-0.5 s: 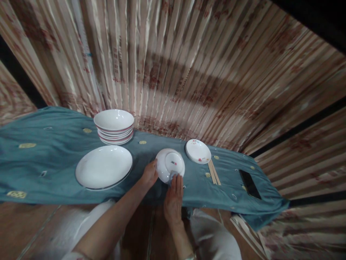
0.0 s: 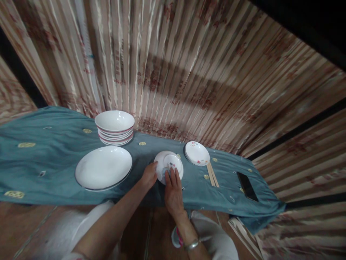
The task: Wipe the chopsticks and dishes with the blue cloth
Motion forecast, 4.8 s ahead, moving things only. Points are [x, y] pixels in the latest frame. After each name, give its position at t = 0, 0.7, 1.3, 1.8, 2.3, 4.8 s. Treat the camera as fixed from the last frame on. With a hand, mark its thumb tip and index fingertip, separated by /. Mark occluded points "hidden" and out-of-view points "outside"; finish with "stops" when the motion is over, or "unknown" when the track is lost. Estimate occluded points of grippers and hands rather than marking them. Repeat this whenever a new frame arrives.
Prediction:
blue cloth: [166, 173] [174, 164] [180, 159] [181, 171] [173, 177] [186, 166]
right hand: [169, 184]/[165, 171] [167, 161]/[166, 153] [180, 162]/[178, 160] [180, 176]/[180, 170] [172, 188]/[175, 175] [185, 166]/[183, 166]

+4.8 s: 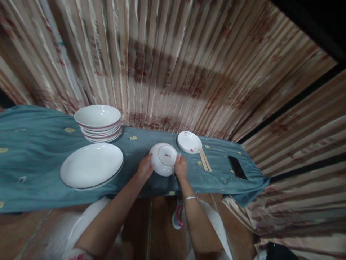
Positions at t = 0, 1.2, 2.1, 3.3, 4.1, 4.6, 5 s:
blue cloth: [179, 156] [158, 166] [147, 154] [169, 149] [177, 155] [173, 170] [169, 177]
left hand: [153, 154]/[155, 152] [150, 153]/[153, 153] [144, 152]/[153, 150] [154, 157]/[153, 156] [153, 157]/[153, 156] unknown
right hand: [178, 156]/[177, 156] [158, 177]/[159, 164] [148, 157]/[146, 154] [170, 146]/[170, 147] [179, 156]/[178, 156] [170, 171]/[177, 166] [166, 182]/[169, 173]

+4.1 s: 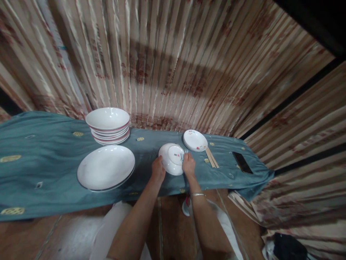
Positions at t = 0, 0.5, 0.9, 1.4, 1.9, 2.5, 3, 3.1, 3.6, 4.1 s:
white dish with red flowers: [173, 159] [173, 159] [174, 158] [175, 158] [181, 150] [182, 157] [182, 162] [183, 163] [193, 157] [200, 145]
blue cloth: [185, 153] [183, 168] [179, 175] [182, 175] [185, 168] [194, 175] [193, 182] [195, 182] [200, 178] [203, 163]
right hand: [187, 154]/[185, 154] [180, 169]/[186, 164] [178, 180]/[179, 171] [184, 175]/[180, 168] [187, 165]/[183, 161] [200, 163]/[192, 164] [193, 170]/[188, 173] [194, 170]/[190, 173] [203, 166]/[198, 167] [209, 155]/[201, 155]

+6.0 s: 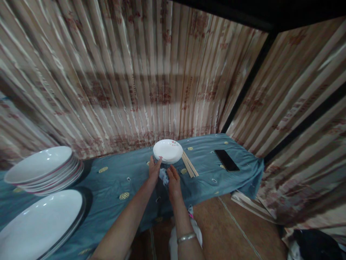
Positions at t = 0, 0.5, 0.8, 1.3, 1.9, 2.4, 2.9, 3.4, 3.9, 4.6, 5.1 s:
blue cloth: [164, 176] [142, 197] [121, 221] [81, 234] [70, 243] [64, 252] [112, 228] [164, 184] [153, 189] [138, 201] [131, 183]
white plate with dark rim: [39, 226] [39, 226] [39, 226] [40, 231] [38, 233] [25, 240] [72, 214] [138, 186] [143, 189] [145, 188] [149, 187]
right hand: [167, 170]/[168, 165] [141, 187]/[138, 186] [118, 207]/[115, 211] [79, 220]/[84, 203] [69, 226]/[80, 203] [64, 233]/[75, 206] [109, 210]/[115, 189] [166, 179]/[166, 168] [158, 182]/[156, 174] [140, 202]/[132, 201] [134, 189]/[129, 176]

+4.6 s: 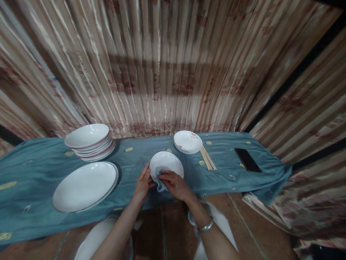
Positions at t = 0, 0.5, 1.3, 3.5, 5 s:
blue cloth: [160, 179] [155, 163] [172, 162] [160, 162] hidden
left hand: [153, 168]/[150, 163] [155, 169]/[151, 162] [156, 169]/[152, 162] [159, 172]/[156, 163] [154, 171]/[152, 167]
right hand: [162, 181]/[155, 178] [158, 169]/[153, 157] [178, 163]/[175, 154] [165, 162]/[159, 153] unknown

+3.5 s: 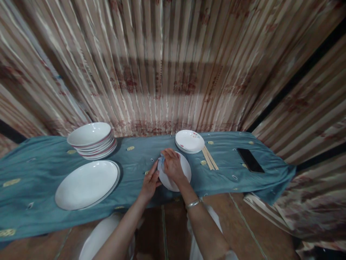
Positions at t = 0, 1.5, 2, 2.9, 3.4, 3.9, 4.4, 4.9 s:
blue cloth: [162, 161] hidden [180, 164] [168, 175] [177, 167] [164, 180] [156, 168] [171, 158]
white plate with dark rim: [175, 171] [166, 165] [169, 170] [163, 163] [165, 165] [169, 169] [172, 170] [172, 171]
left hand: [161, 170]/[158, 162] [156, 170]/[154, 166] [155, 170]/[160, 173] [156, 170]/[157, 170] [155, 170]/[151, 163] [156, 170]/[151, 162] [158, 170]/[155, 163] [158, 171]/[155, 163]

